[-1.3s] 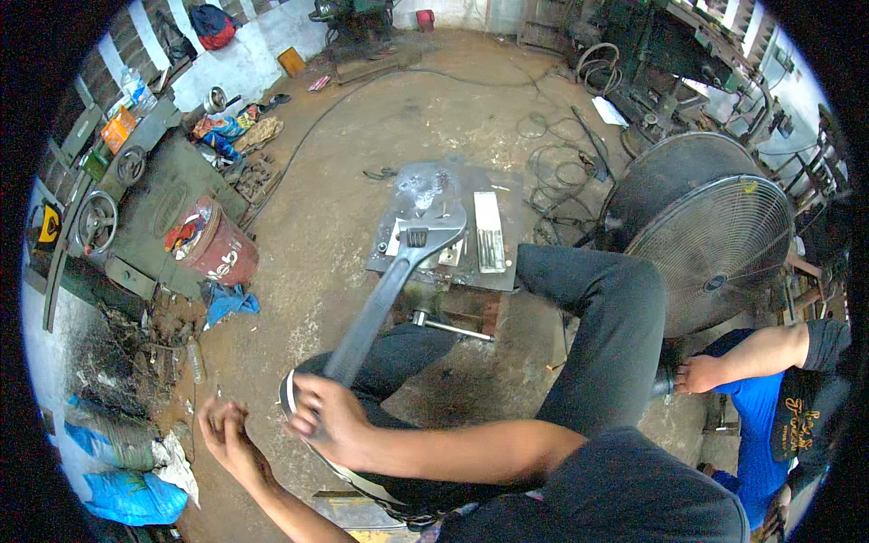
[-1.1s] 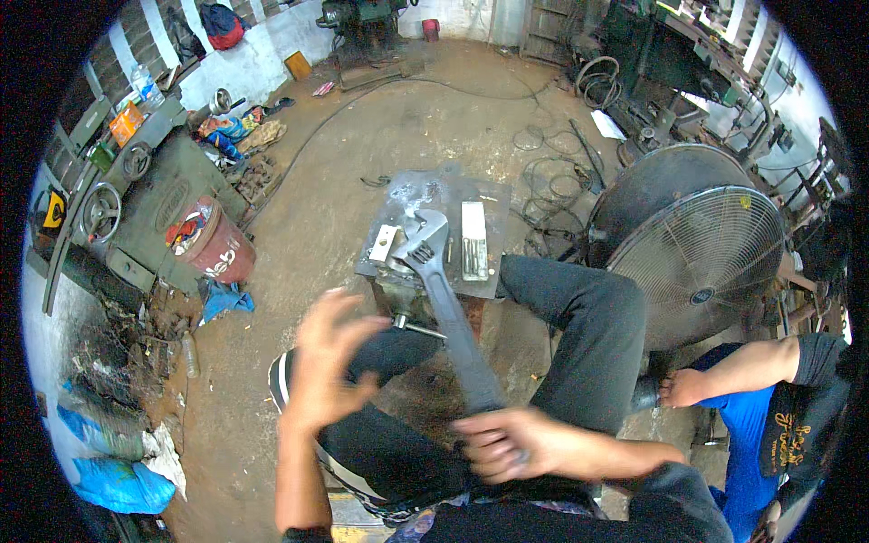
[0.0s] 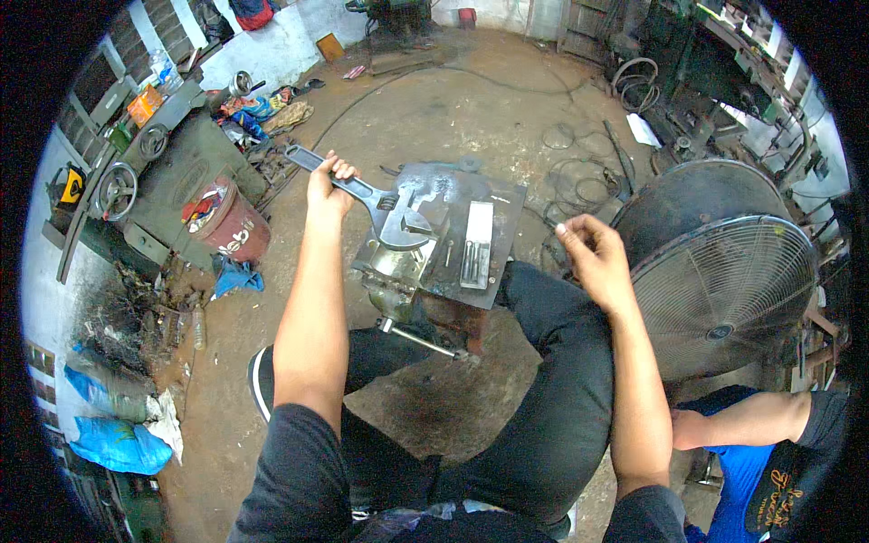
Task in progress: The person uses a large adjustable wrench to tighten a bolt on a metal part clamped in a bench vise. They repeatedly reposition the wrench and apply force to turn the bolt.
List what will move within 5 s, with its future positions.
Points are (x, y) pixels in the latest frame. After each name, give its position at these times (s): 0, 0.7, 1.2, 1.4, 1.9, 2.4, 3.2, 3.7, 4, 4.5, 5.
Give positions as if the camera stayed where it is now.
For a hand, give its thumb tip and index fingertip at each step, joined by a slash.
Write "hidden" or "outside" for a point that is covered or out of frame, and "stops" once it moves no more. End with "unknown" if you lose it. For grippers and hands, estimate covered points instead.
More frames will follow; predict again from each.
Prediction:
large steel adjustable wrench: (361, 191) (330, 229) (332, 308) (323, 315) (330, 314) (446, 321) (515, 256) (518, 254) (526, 229) (534, 199) (489, 310)
left hand: (333, 157)/(333, 159) (286, 212)/(288, 214) (288, 349)/(291, 352) (270, 406)/(267, 391) (274, 401)/(267, 416) (563, 487)/(546, 484) (576, 284)/(564, 286) (578, 282)/(566, 284) (580, 238)/(574, 244) (548, 213)/(536, 200) (468, 307)/(478, 295)
right hand: (558, 229)/(563, 237) (554, 248)/(560, 256) (543, 249)/(554, 261) (543, 243)/(549, 258) (300, 324)/(289, 356) (453, 382)/(472, 405) (616, 336)/(622, 295) (630, 315)/(638, 301) (634, 252)/(638, 241) (637, 188)/(633, 173) (580, 414)/(593, 391)

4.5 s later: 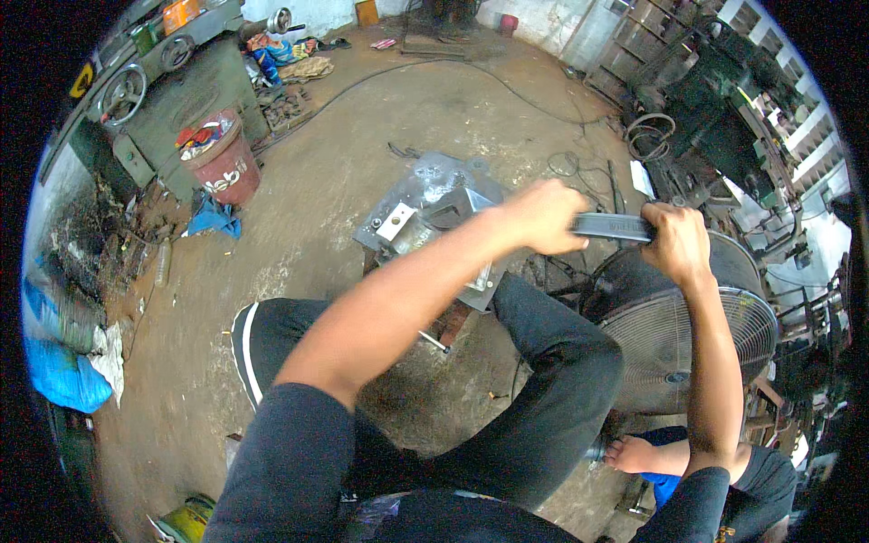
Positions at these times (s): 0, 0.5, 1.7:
large steel adjustable wrench: (563, 224) (505, 313) (484, 160)
left hand: (575, 240)/(565, 225) (484, 306)/(495, 297) (503, 186)/(489, 189)
right hand: (652, 240)/(653, 227) (567, 422)/(585, 402) (585, 269)/(606, 253)

